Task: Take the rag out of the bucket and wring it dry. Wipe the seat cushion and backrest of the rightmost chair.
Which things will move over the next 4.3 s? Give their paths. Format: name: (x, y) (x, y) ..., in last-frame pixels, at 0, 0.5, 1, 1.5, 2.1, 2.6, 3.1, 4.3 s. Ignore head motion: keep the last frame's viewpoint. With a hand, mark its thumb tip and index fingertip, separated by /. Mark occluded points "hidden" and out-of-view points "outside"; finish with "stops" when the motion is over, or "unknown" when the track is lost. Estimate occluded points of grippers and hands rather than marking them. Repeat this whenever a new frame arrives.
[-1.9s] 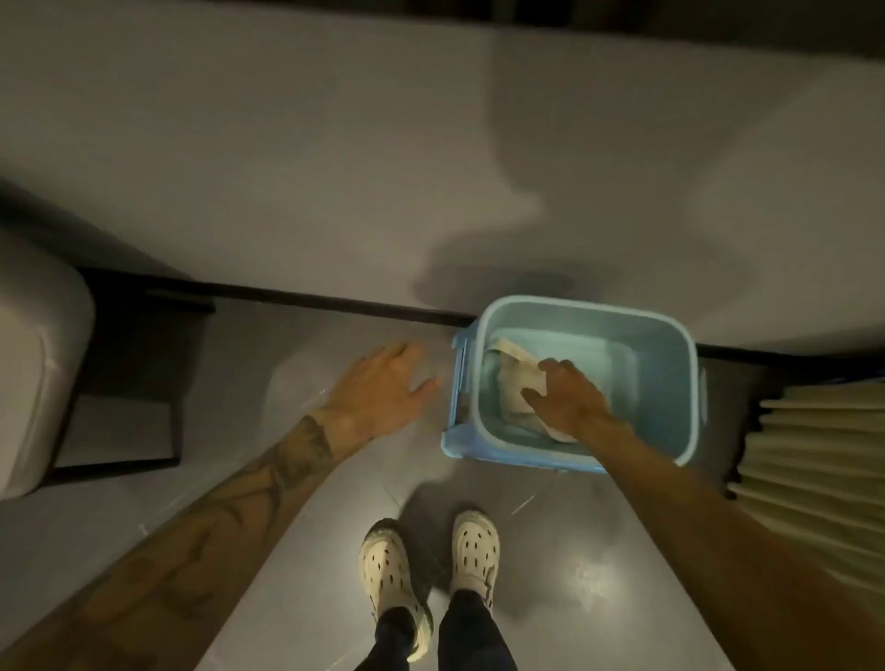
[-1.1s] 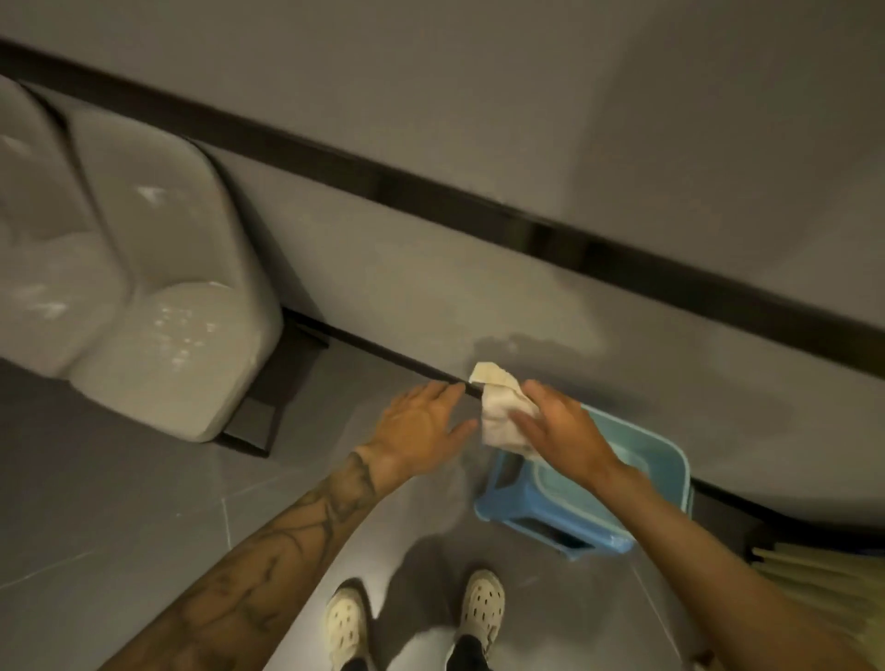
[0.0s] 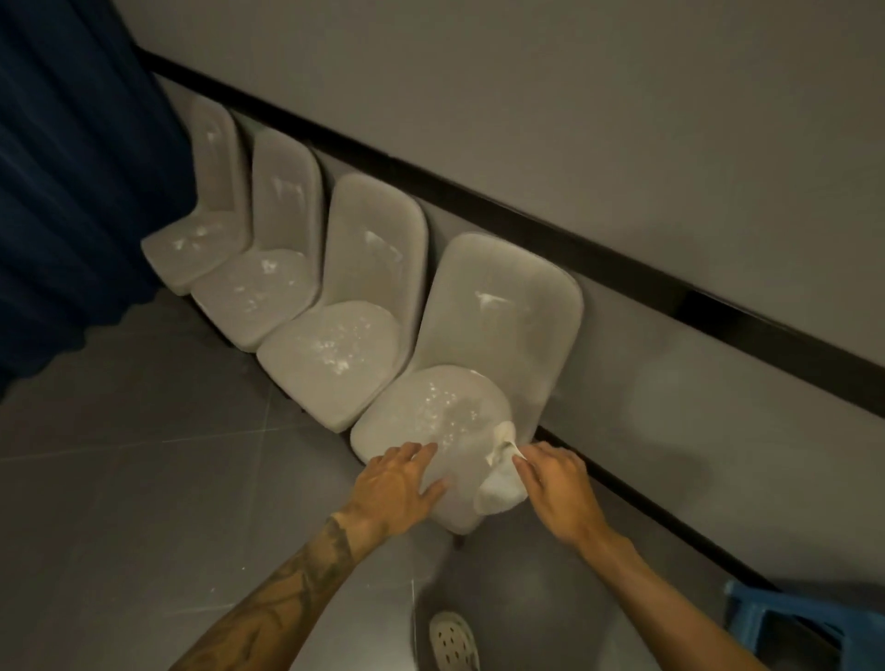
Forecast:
white cloth rag: (501, 477) (444, 442) (471, 445) (485, 447) (484, 449) (480, 449) (472, 458) (473, 453)
left hand: (445, 476)/(432, 436) (404, 421)/(404, 398) (397, 433)/(396, 415) (397, 434)/(390, 414) (394, 428)/(385, 409) stops
right hand: (521, 456)/(520, 473) (466, 412)/(466, 426) (470, 437)/(473, 428) (470, 432)/(486, 415) (472, 428)/(488, 411) (457, 436)/(481, 418) (452, 444)/(465, 424) (452, 432)/(461, 414)

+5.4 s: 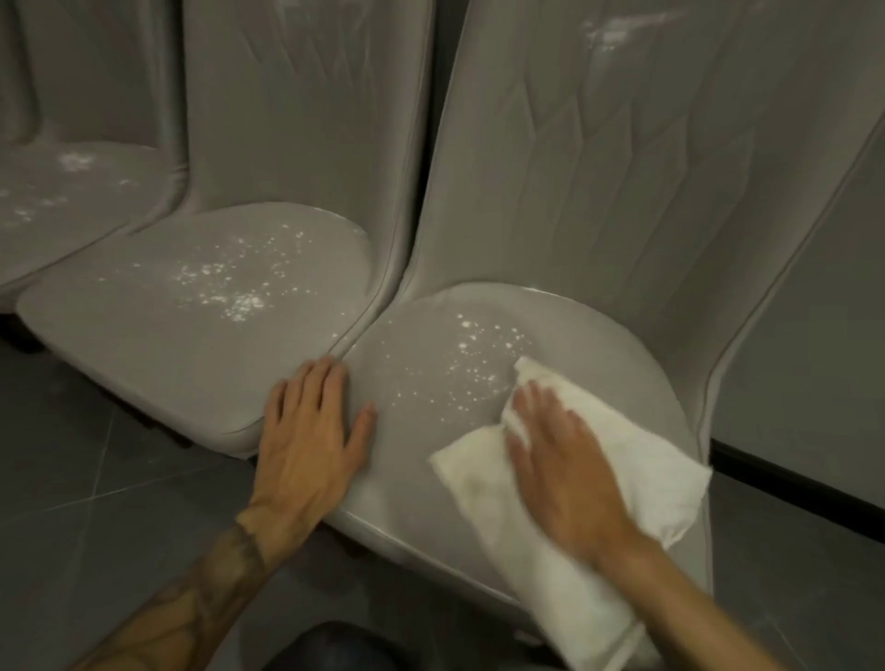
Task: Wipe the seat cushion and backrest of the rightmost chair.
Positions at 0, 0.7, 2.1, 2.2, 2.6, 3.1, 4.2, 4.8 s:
white cloth rag: (570, 501) (525, 432) (471, 402) (510, 381) (460, 379) (436, 380) (459, 494) (408, 475)
left hand: (367, 406)/(339, 374) (335, 381)/(305, 350) (326, 382)/(305, 354) (325, 381)/(305, 353) (321, 382)/(305, 352) (304, 380)/(302, 356) stops
right hand: (520, 437)/(524, 389) (464, 388)/(471, 349) (419, 368)/(416, 331) (465, 343)/(465, 311) (412, 341)/(412, 307) (383, 342)/(382, 311) (370, 496)/(380, 435) (320, 466)/(347, 410)

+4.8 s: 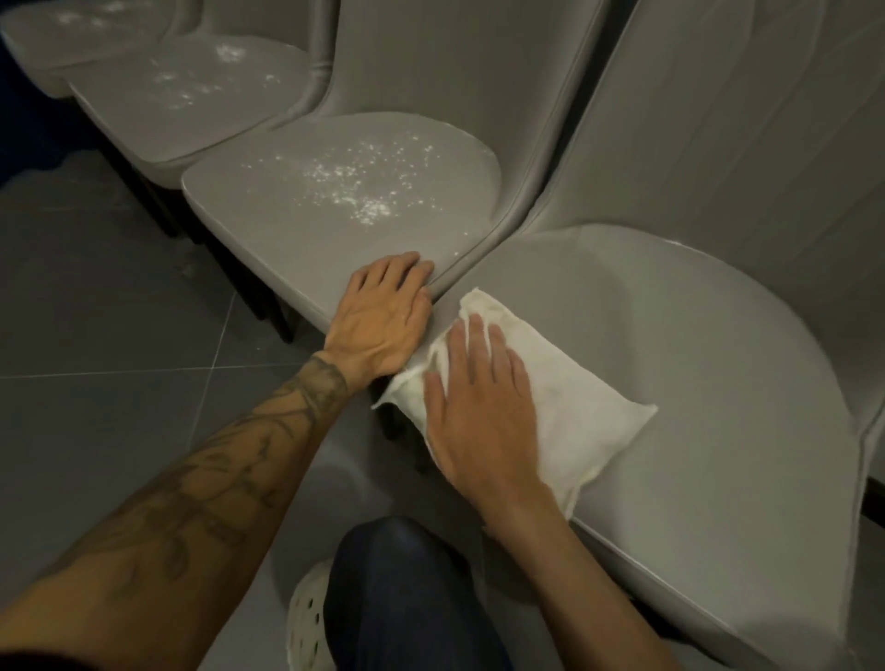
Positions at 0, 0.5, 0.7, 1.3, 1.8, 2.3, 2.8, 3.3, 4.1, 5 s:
white cloth rag: (519, 401) (633, 497) (799, 631) (813, 644) (505, 411) (597, 390) (693, 336) (642, 310) (626, 302) (589, 291)
left hand: (422, 293)/(422, 272) (425, 296)/(424, 270) (424, 295)/(424, 269) (427, 296)/(426, 268) (417, 282)/(426, 265) (439, 272)/(432, 258) (524, 263)/(514, 248) (518, 261)/(508, 246) (516, 260)/(507, 246) (508, 254)/(506, 241)
right hand: (436, 372)/(466, 326) (537, 460)/(560, 403) (733, 601)/(766, 551) (757, 614)/(796, 556) (425, 378)/(457, 330) (598, 317)/(630, 289) (698, 268)/(737, 265) (644, 242)/(677, 233) (642, 234)/(652, 226) (587, 229)/(608, 219)

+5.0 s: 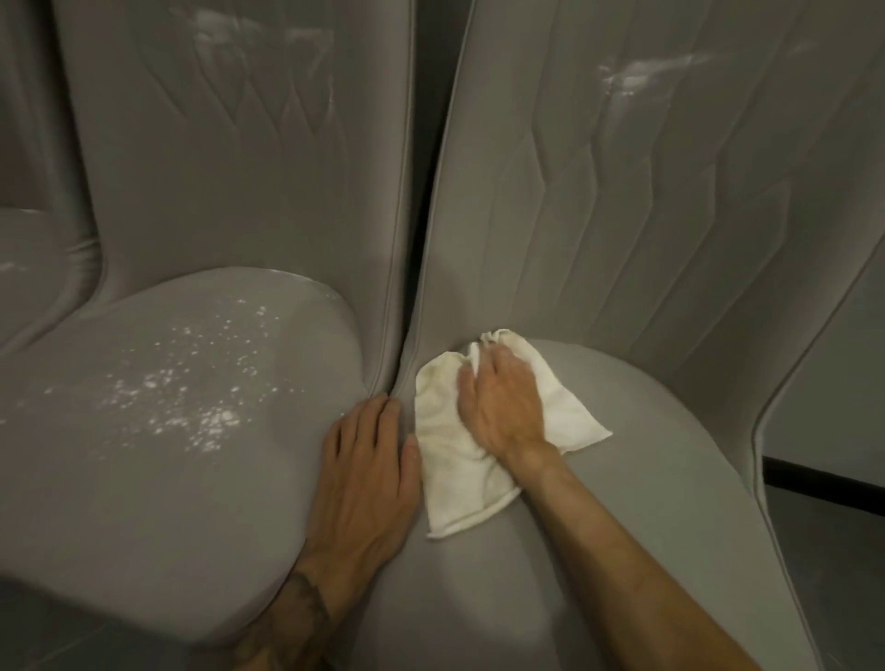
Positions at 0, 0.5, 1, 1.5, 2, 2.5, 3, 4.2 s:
white cloth rag: (491, 426) (446, 479) (481, 469) (504, 432) (860, 155) outside outside (836, 78)
left hand: (401, 440)/(391, 412) (369, 457)/(353, 434) (376, 460)/(361, 436) (439, 327)/(410, 295) (528, 89)/(507, 5) (534, 73)/outside stops
right hand: (466, 368)/(479, 344) (417, 428)/(421, 387) (468, 411)/(476, 368) (502, 366)/(511, 337) outside outside outside (796, 34)/outside

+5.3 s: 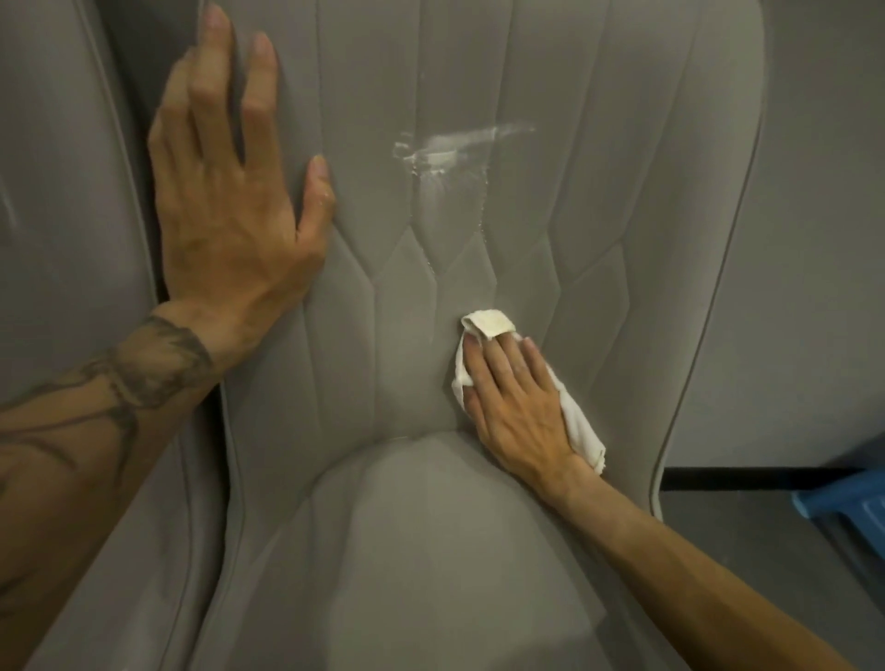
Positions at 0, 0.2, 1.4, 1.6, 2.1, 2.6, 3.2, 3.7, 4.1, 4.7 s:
white cloth rag: (523, 392) (582, 252) (534, 161) (558, 123) (535, 199) (506, 348) (496, 354) (486, 354) (572, 173) (522, 73)
left hand: (307, 153)/(234, 37) (311, 156)/(240, 39) (299, 155)/(241, 35) (299, 157)/(240, 35) (299, 155)/(240, 37) (297, 155)/(238, 40) (290, 150)/(232, 53) (292, 148)/(233, 66) (292, 148)/(230, 33) (294, 156)/(240, 34)
right hand: (476, 379)/(478, 331) (544, 228)/(582, 154) (469, 146)/(491, 50) (495, 108)/(508, 1) (473, 187)/(482, 102) (455, 343)/(445, 287) (447, 349)/(432, 302) (442, 349)/(434, 298) (526, 151)/(546, 56) (464, 12)/outside

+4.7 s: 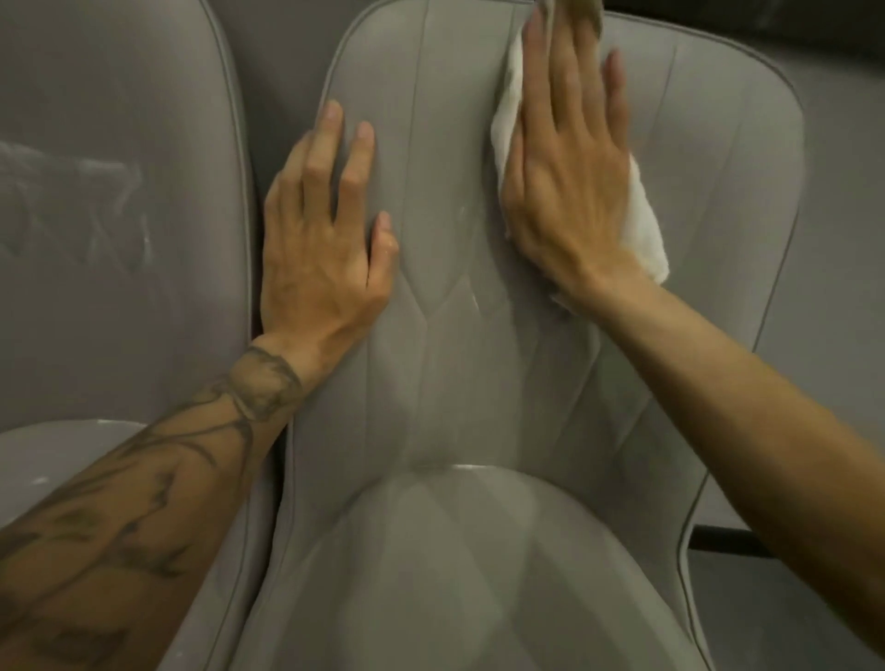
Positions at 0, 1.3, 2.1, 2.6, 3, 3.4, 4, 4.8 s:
white cloth rag: (578, 159) (470, 229) (367, 296) (355, 342) (334, 429) (487, 495) (527, 565) (467, 603)
left hand: (377, 215)/(349, 122) (355, 210)/(350, 129) (289, 372)/(269, 293) (287, 398)/(272, 330) (265, 484)/(265, 415) (268, 581)/(289, 521) (292, 627)/(300, 561) outside
right hand: (532, 111)/(551, 19) (417, 223)/(410, 144) (316, 301)/(297, 233) (321, 351)/(306, 291) (301, 445)/(285, 391) (547, 421)/(542, 359) (463, 502)/(463, 485) (375, 561)/(363, 544)

